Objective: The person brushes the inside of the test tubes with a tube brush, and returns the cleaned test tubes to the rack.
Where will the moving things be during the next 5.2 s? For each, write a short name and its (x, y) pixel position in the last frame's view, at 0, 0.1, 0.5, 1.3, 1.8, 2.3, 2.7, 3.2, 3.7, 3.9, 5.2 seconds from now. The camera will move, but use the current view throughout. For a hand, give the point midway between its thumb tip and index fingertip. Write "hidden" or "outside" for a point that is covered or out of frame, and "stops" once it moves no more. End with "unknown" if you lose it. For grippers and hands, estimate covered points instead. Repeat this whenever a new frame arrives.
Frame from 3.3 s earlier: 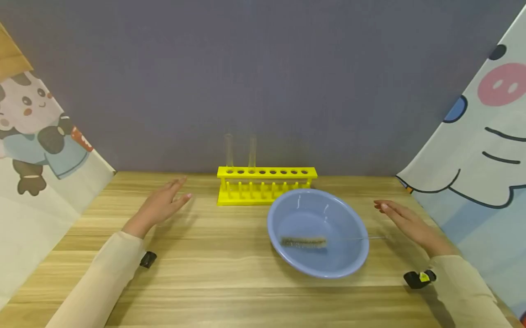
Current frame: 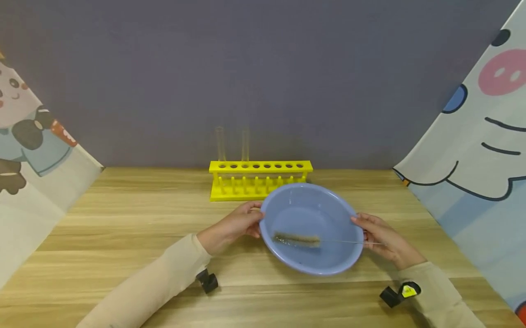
blue plastic basin: (312, 229) (310, 229) (299, 230) (275, 230) (264, 228) (258, 229) stops
wire-handled tube brush: (319, 241) (318, 241) (308, 241) (287, 242) (276, 240) (271, 241) (268, 240) (268, 240) (270, 241) (270, 241) (273, 236)
left hand: (269, 214) (267, 214) (257, 214) (232, 215) (223, 214) (216, 214) (214, 214) (215, 214) (212, 206) (212, 196) (248, 153)

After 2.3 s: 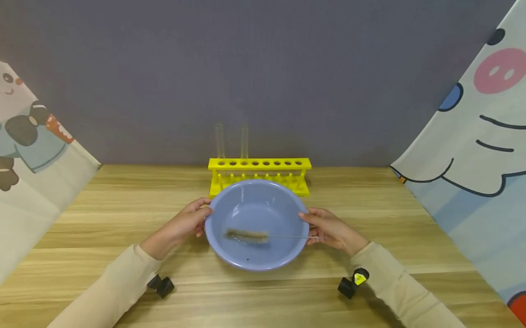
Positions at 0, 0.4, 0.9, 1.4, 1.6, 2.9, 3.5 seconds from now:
clear glass test tube: (244, 155) (244, 155) (244, 155) (244, 155) (244, 155) (245, 154) (244, 142)
left hand: (215, 211) (213, 211) (214, 211) (211, 203) (212, 193) (247, 150) (248, 137)
right hand: (299, 219) (300, 220) (303, 223) (317, 229) (315, 235) (327, 234) (331, 230)

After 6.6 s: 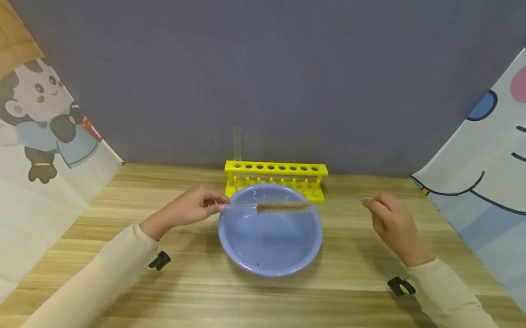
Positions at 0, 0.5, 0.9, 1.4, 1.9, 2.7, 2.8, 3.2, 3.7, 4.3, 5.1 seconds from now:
wire-handled tube brush: (309, 207) (305, 205) (303, 205) (304, 212) (299, 218) (292, 212) (291, 211) (286, 209) (284, 211) (280, 209) (272, 206)
clear glass test tube: (216, 206) (212, 201) (212, 199) (214, 199) (218, 202) (216, 203) (217, 204) (221, 207) (228, 212) (231, 210) (233, 203)
left hand: (228, 209) (228, 205) (228, 204) (229, 204) (233, 209) (234, 210) (235, 210) (240, 211) (245, 215) (248, 214) (254, 207)
right hand: (373, 204) (364, 210) (363, 221) (362, 229) (357, 234) (346, 222) (347, 220) (345, 215) (349, 212) (344, 212) (330, 215)

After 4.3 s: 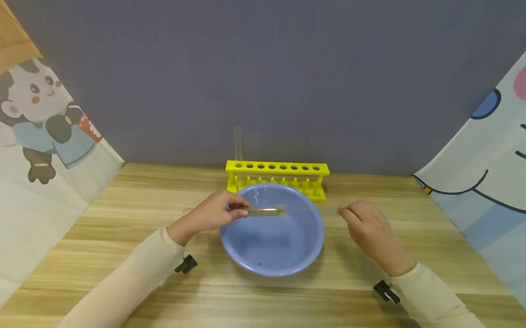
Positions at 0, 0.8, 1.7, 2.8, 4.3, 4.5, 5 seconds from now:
wire-handled tube brush: (283, 210) (275, 207) (268, 211) (257, 214) (261, 215) (262, 216) (268, 216)
clear glass test tube: (233, 210) (235, 203) (243, 208) (247, 214) (254, 214) stops
left hand: (251, 214) (256, 208) (265, 213) (272, 217) (280, 220) stops
right hand: (348, 212) (334, 215) (322, 220) (314, 216) (311, 223) (312, 224) (319, 231)

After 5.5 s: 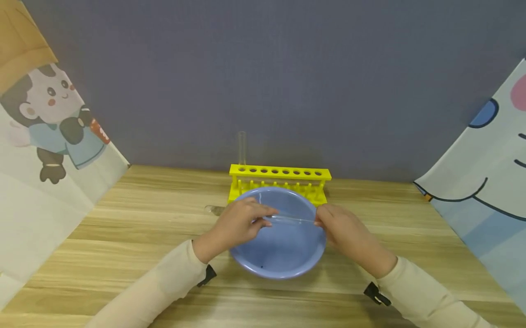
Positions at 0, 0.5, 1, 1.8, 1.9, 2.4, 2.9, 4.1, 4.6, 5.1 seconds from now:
wire-handled tube brush: (266, 217) (268, 217) (272, 219) (277, 220) (278, 220) (282, 219) (286, 219) (298, 219) (300, 216) (306, 214)
clear glass test tube: (253, 215) (250, 218) (247, 220) (242, 219) (242, 219) (238, 217) (234, 214) (229, 209) (224, 211) (222, 213)
left hand: (278, 220) (273, 221) (269, 225) (262, 225) (262, 225) (257, 221) (253, 218) (247, 215) (242, 214) (239, 217)
right hand: (318, 224) (326, 223) (334, 222) (345, 224) (345, 225) (341, 225) (346, 227) (358, 234) (365, 222) (372, 218)

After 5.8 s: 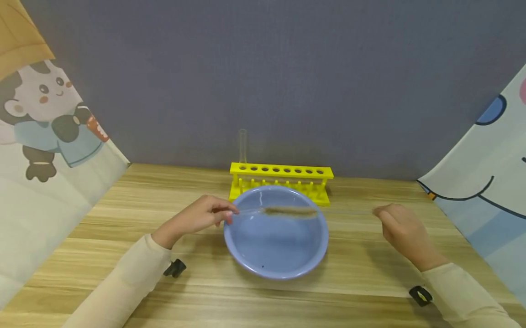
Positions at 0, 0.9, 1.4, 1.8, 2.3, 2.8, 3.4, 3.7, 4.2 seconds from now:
wire-handled tube brush: (317, 212) (323, 211) (321, 211) (317, 211) (308, 216) (304, 216) (298, 220) (295, 220) (289, 219)
clear glass test tube: (219, 215) (224, 213) (225, 211) (225, 210) (225, 211) (226, 206) (228, 207) stops
left hand: (236, 216) (240, 215) (242, 214) (242, 215) (243, 216) (245, 213) (246, 215) stops
right hand: (387, 217) (395, 215) (387, 214) (379, 216) (371, 227) (365, 229) (359, 240) (356, 240) (349, 237)

